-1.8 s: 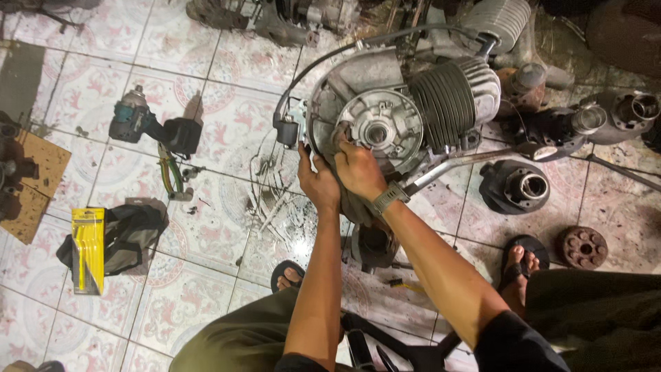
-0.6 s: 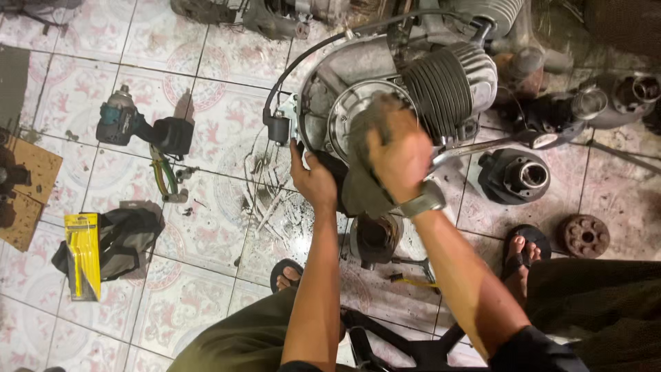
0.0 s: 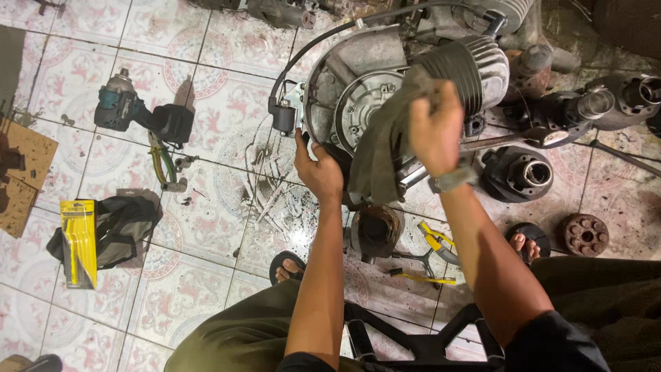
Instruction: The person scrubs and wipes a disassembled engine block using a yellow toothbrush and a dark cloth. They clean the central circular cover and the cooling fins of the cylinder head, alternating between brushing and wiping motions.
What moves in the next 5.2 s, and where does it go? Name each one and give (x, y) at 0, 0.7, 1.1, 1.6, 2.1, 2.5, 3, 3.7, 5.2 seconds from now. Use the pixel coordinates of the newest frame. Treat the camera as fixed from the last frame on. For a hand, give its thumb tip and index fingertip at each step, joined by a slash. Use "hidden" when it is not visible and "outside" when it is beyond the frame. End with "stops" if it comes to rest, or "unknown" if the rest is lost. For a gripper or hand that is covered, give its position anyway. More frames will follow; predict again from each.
dark cloth rag: (384, 145) (524, 226) (472, 216) (464, 213) stops
yellow brush with grey grip: (441, 250) (441, 250) (441, 250) (442, 251) (406, 239) (412, 122) (397, 105) (397, 102) (355, 123)
right hand: (418, 103)/(417, 90) (545, 178)/(545, 175) (463, 210)/(480, 195) (428, 251)/(441, 244) (403, 244)/(404, 233) (417, 127)/(419, 115) (399, 105)/(403, 95) (391, 99)/(393, 92) (359, 126)/(356, 121)

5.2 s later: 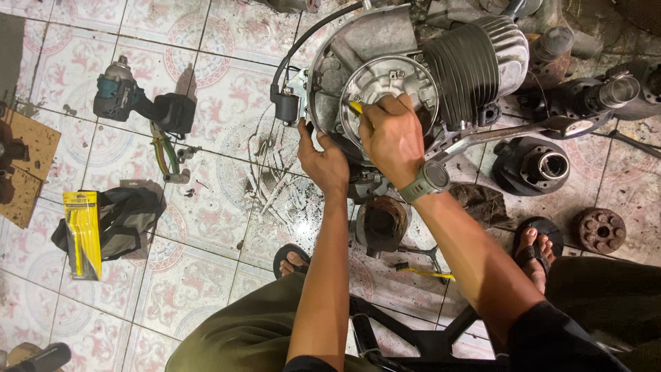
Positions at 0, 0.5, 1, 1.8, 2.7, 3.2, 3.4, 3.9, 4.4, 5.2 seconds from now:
yellow brush with grey grip: (364, 112) (368, 103) (362, 125) (363, 126) (373, 143) (373, 141) (384, 146) (389, 146) (402, 141) (404, 137)
right hand: (367, 114)/(364, 110) (369, 108)/(367, 107) (365, 129)/(362, 126) (364, 132)/(359, 130) (376, 143)/(372, 145) (378, 145)/(378, 145) (388, 150)/(393, 154) (396, 147)/(401, 150) (413, 142)/(418, 145) (416, 138)/(409, 143)

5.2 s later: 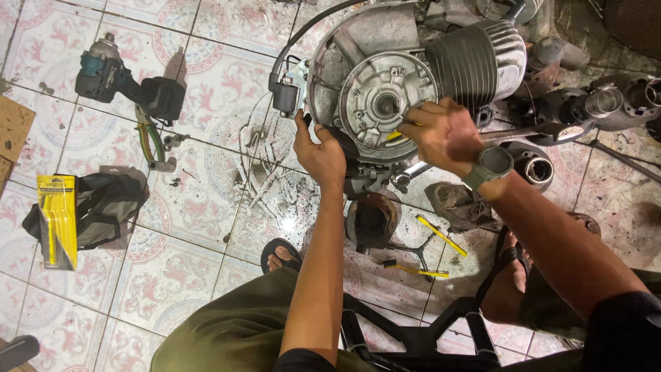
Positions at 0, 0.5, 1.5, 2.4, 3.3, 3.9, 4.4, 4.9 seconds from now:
yellow brush with grey grip: (402, 132) (403, 136) (398, 156) (393, 157) (401, 148) (401, 149) (396, 149) (402, 147)
right hand: (414, 133)/(406, 138) (420, 141)/(408, 148) (412, 161)/(402, 161) (405, 159)/(400, 163) (418, 149)/(416, 156) (416, 147)/(410, 153) (409, 152)/(402, 155) (414, 148)/(413, 156)

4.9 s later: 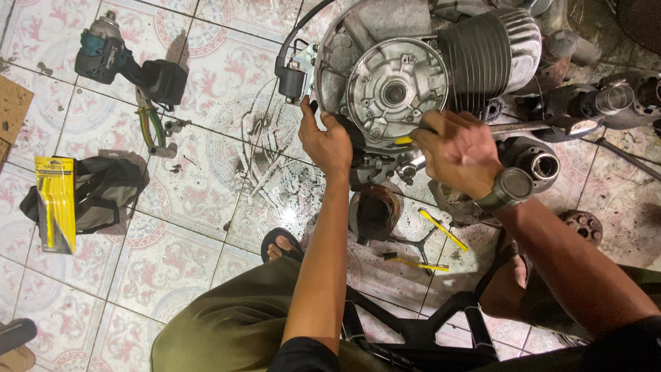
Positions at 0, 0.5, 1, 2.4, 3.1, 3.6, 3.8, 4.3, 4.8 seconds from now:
yellow brush with grey grip: (411, 138) (415, 144) (413, 136) (409, 141) (412, 137) (407, 140) (405, 143) (415, 146) (423, 216)
right hand: (424, 139)/(422, 147) (435, 145)/(428, 149) (440, 130)/(431, 136) (437, 134)/(429, 141) (434, 128)/(433, 136) (430, 134)/(427, 140) (432, 132)/(427, 136) (441, 149)/(436, 150) (423, 225)/(418, 218)

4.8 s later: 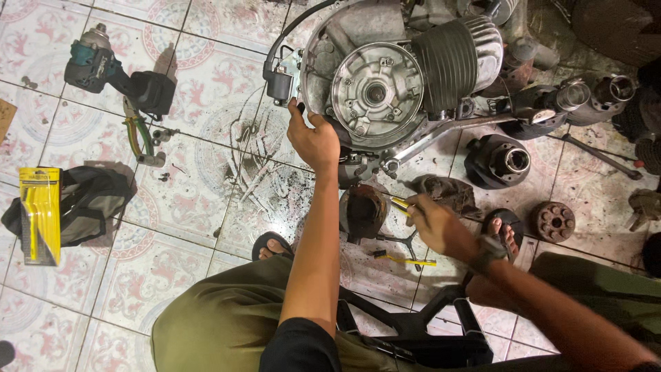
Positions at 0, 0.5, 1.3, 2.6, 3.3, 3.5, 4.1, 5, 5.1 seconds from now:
yellow brush with grey grip: (408, 208) (372, 196) (364, 187) stops
right hand: (409, 217)/(404, 210) (373, 190)/(377, 182) (363, 180)/(368, 176) (367, 175)/(372, 175) stops

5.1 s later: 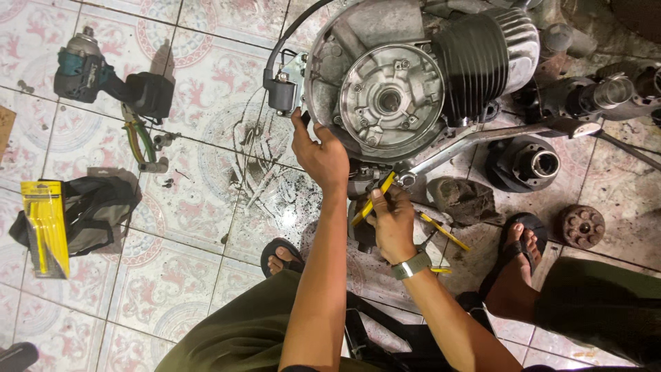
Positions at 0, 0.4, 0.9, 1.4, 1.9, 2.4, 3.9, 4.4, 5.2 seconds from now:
yellow brush with grey grip: (374, 198) (372, 197) (372, 196) (372, 197) (371, 200) (377, 202) (405, 211) (443, 232) (448, 247)
right hand: (378, 190)/(381, 188) (376, 189)/(380, 187) (376, 187)/(379, 187) (377, 185)/(379, 185) (374, 187)/(378, 186) (380, 190)/(384, 187) (405, 218)/(401, 210) (439, 241)/(444, 232) (467, 218)/(474, 215)

